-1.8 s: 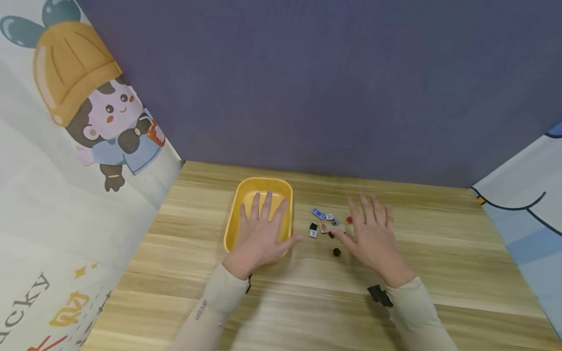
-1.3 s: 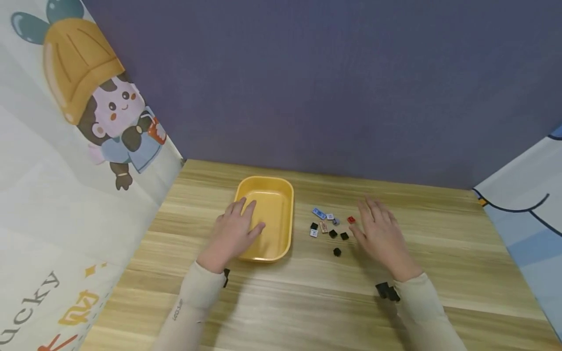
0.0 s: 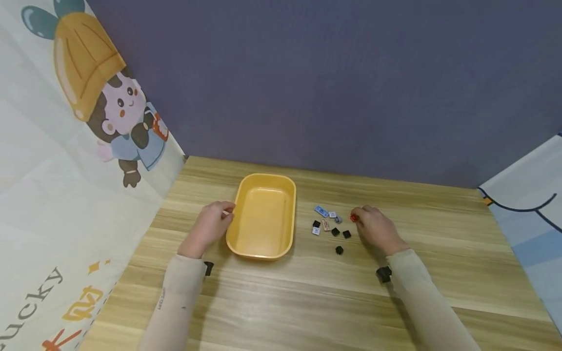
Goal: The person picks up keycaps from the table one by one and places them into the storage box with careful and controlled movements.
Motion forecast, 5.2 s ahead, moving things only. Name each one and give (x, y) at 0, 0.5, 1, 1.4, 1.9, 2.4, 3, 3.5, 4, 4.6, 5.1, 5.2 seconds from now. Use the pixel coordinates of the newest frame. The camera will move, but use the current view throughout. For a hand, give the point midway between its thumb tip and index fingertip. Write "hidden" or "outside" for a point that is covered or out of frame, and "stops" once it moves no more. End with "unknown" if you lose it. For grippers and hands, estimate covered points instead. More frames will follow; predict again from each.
red keycap: (354, 217) (354, 217) (335, 208) (300, 206) (281, 213) (280, 225) stops
white square keycap: (316, 231) (316, 231) (316, 231) (316, 231) (316, 231) (316, 231) (316, 231) (315, 230) (315, 230) (315, 228) (301, 219) (293, 219)
right hand: (358, 219) (359, 220) (338, 213) (303, 210) (286, 211) (304, 211) (325, 225) (324, 233) (322, 233) (322, 232) (307, 223) (299, 223)

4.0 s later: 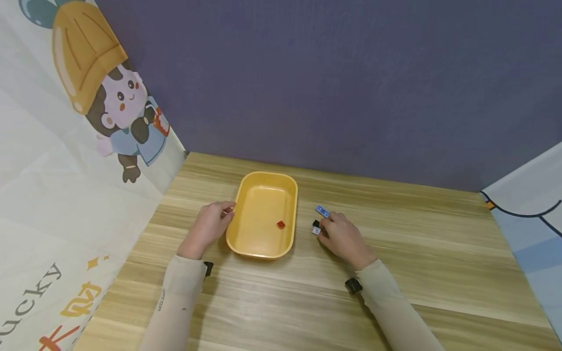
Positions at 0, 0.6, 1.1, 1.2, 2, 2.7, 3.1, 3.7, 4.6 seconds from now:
white square keycap: (316, 230) (316, 229) (303, 220) (294, 219) (284, 232) (274, 246) stops
beige patterned keycap: (327, 227) (327, 227) (327, 227) (327, 227) (327, 227) (327, 227) (327, 227) (326, 226) (314, 217)
right hand: (323, 234) (323, 233) (309, 224) (301, 223) (280, 229) (317, 222) (331, 225) (331, 234) (324, 223)

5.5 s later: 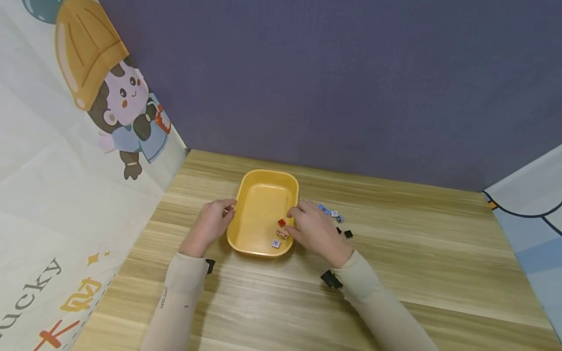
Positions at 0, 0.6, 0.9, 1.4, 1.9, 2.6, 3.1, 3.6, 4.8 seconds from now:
black keycap: (339, 250) (339, 250) (339, 250) (339, 250) (341, 249) (322, 224) (291, 203) (283, 212) (283, 212)
right hand: (290, 224) (327, 226) (346, 235) (346, 249) (345, 252) (323, 227) (293, 205) (301, 202) (356, 235)

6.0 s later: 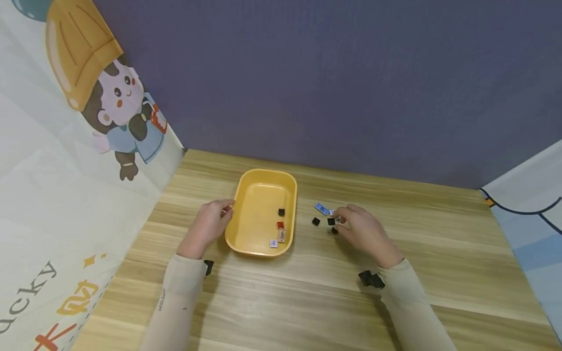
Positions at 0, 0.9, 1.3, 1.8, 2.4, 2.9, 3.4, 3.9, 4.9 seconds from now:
black keycap: (331, 221) (271, 220) stops
black keycap: (335, 231) (335, 231) (335, 231) (335, 231) (335, 230) (335, 230) (334, 228) (324, 222) (263, 223)
right hand: (336, 224) (275, 220) (285, 220) (333, 225) (342, 230) (341, 231) (339, 233) (328, 226) (268, 226)

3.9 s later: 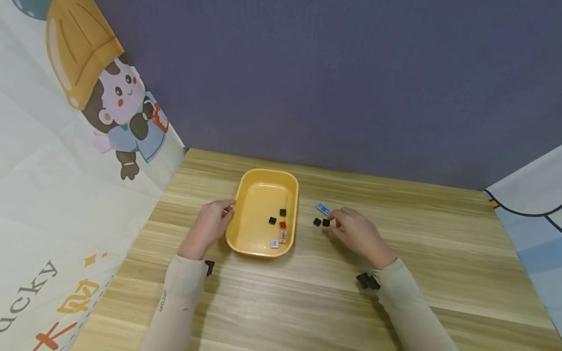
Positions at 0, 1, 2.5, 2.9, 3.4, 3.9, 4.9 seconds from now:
black keycap: (326, 222) (263, 224) (244, 239) stops
right hand: (330, 227) (268, 226) (329, 213) stops

